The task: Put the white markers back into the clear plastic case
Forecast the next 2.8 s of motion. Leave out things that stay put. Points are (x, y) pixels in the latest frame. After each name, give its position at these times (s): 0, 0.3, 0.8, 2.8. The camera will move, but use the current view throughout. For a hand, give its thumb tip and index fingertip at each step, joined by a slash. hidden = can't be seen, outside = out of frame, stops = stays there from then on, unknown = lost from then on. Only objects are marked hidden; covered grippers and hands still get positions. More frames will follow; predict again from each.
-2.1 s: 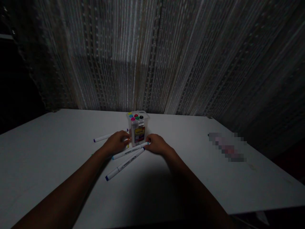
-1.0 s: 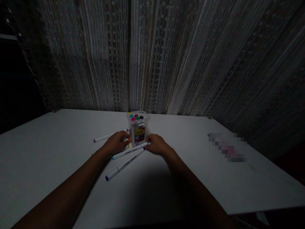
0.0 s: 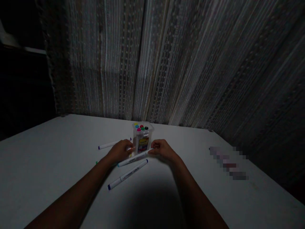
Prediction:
white marker with light blue ends: (136, 157) (146, 123) (142, 120) hidden
right hand: (148, 153)/(153, 149) (163, 116)/(166, 116) (141, 110)/(143, 112) (189, 199)/(186, 202)

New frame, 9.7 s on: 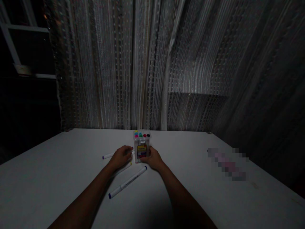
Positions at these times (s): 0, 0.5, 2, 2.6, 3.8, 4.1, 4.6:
left hand: (130, 152)/(132, 149) (133, 151)/(135, 150) (133, 157)/(134, 156) stops

